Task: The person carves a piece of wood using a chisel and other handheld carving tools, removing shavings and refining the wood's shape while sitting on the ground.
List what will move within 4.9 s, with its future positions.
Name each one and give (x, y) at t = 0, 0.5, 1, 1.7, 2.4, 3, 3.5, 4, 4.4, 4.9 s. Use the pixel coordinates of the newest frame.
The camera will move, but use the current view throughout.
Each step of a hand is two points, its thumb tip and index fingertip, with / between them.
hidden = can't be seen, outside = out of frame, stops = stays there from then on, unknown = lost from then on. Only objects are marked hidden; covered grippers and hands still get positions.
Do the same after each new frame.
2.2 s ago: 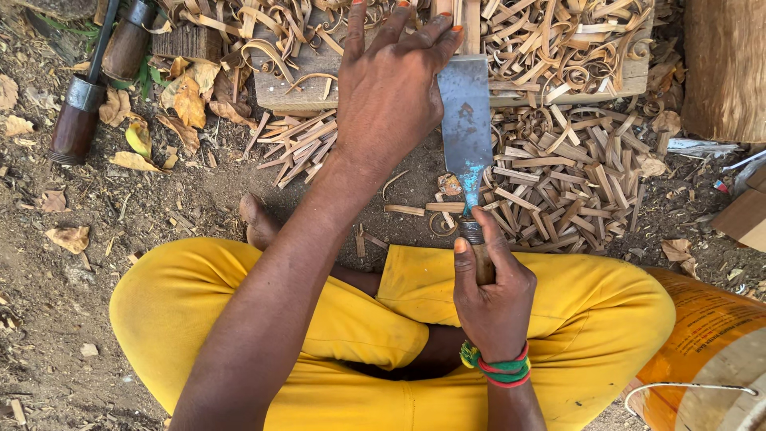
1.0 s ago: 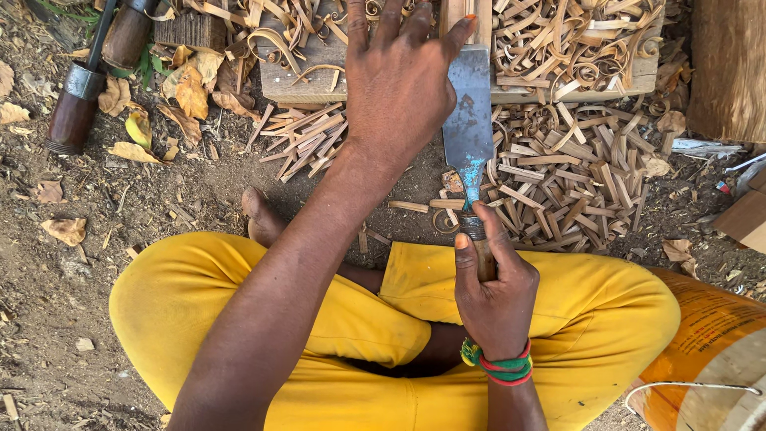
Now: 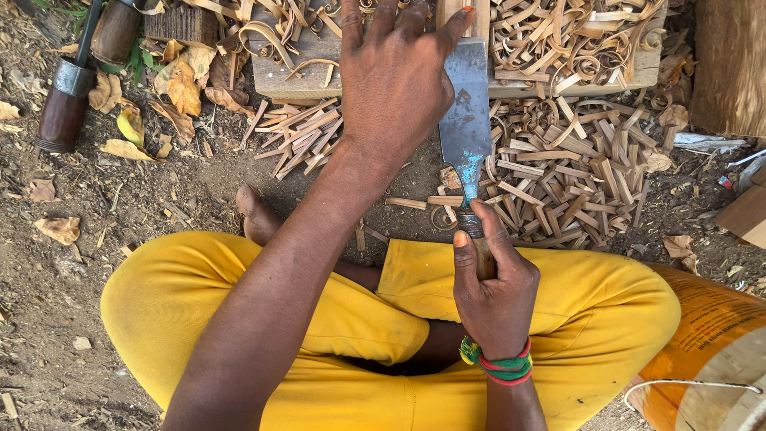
wide flat chisel with wooden handle: (468, 163) (482, 163) (486, 161) (472, 163) (463, 106) (521, 160) (484, 178) (479, 184) (474, 165) (469, 162)
left hand: (416, 56)/(460, 13) (417, 66)/(461, 14) (424, 61)/(460, 13) (513, 145)/(536, 143) (477, 93)/(531, 75) (438, 55)/(469, 26) (447, 47)/(463, 17) (429, 40)/(461, 19) (420, 53)/(460, 14) (418, 56)/(458, 13)
right hand: (458, 234)/(476, 203) (476, 230)/(489, 198) (482, 225)/(494, 198) (462, 225)/(481, 187) (455, 166)/(465, 129) (498, 228)/(515, 195) (460, 250)/(487, 208) (456, 250)/(482, 213) (457, 233)/(480, 197) (454, 233)/(477, 197)

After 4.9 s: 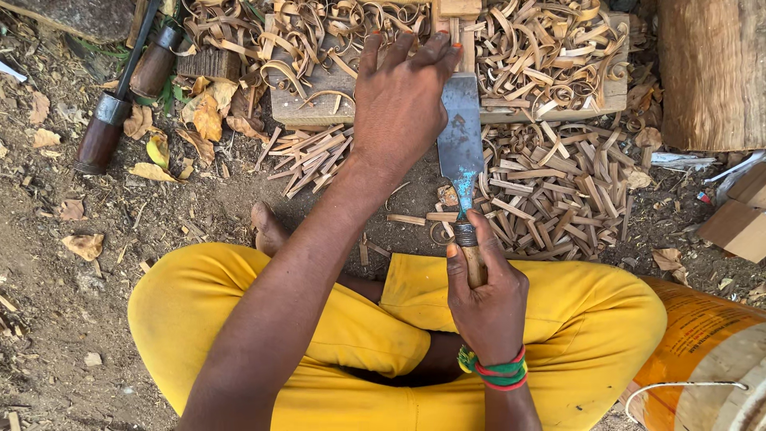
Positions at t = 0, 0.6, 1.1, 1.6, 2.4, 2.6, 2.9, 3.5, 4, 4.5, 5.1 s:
wide flat chisel with wooden handle: (463, 180) (466, 180) (467, 172) (474, 141) (487, 188) (476, 185) (472, 183) (467, 160) (481, 139) (484, 195) (477, 196)
left hand: (415, 88)/(450, 52) (420, 88)/(452, 48) (461, 146)/(464, 109) (426, 98)/(455, 55) (430, 87)/(457, 62) (440, 95)/(457, 64) (421, 89)/(457, 61) (460, 132)/(461, 95) (420, 92)/(449, 52) (434, 81)/(454, 63) (445, 76)/(452, 58)
right hand: (452, 245)/(473, 212) (454, 244)/(471, 210) (450, 231)/(471, 187) (462, 211)/(481, 171) (476, 254)/(495, 224) (466, 250)/(485, 219) (459, 246)/(476, 214) (455, 223)/(465, 184) (466, 205)/(484, 165) (466, 256)/(483, 226) (458, 256)/(481, 224)

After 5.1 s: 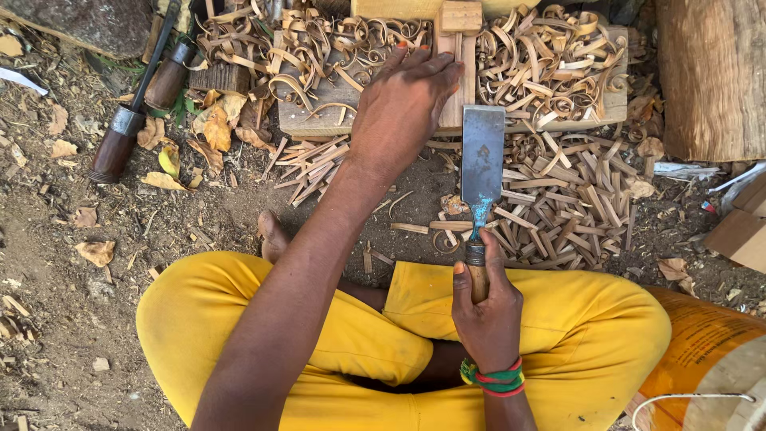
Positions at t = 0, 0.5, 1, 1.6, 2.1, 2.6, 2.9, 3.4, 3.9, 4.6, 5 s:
wide flat chisel with wooden handle: (480, 205) (482, 203) (480, 199) (468, 191) (468, 189) (475, 186) (483, 185) (471, 176) (482, 143) (484, 202) (479, 197)
left hand: (448, 88)/(454, 70) (427, 91)/(458, 68) (421, 93)/(461, 69) (426, 98)/(458, 69) (427, 98)/(457, 64) (427, 101)/(457, 67) (430, 101)/(458, 66) (461, 170)/(468, 134) (437, 117)/(467, 85) (445, 86)/(460, 64) (427, 91)/(458, 68)
right hand: (461, 264)/(484, 232) (462, 263)/(483, 232) (461, 261)/(482, 226) (455, 254)/(475, 222) (454, 253)/(475, 221) (463, 248)/(480, 220) (475, 250)/(489, 219) (457, 245)/(476, 204) (469, 205)/(488, 167) (468, 268)/(489, 234) (463, 260)/(484, 228)

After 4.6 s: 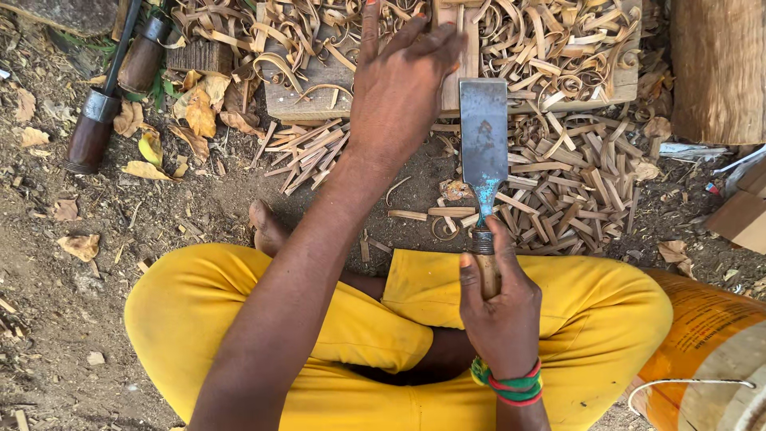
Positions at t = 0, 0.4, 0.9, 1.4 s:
wide flat chisel with wooden handle: (485, 188) (480, 183) (475, 172) (471, 147)
left hand: (444, 63)/(461, 39) (425, 69)/(458, 44) (425, 74)/(458, 42) (462, 99)/(465, 67)
right hand: (468, 256)/(490, 221) (463, 248)/(484, 215) (461, 241)/(477, 203) (456, 212)/(467, 167)

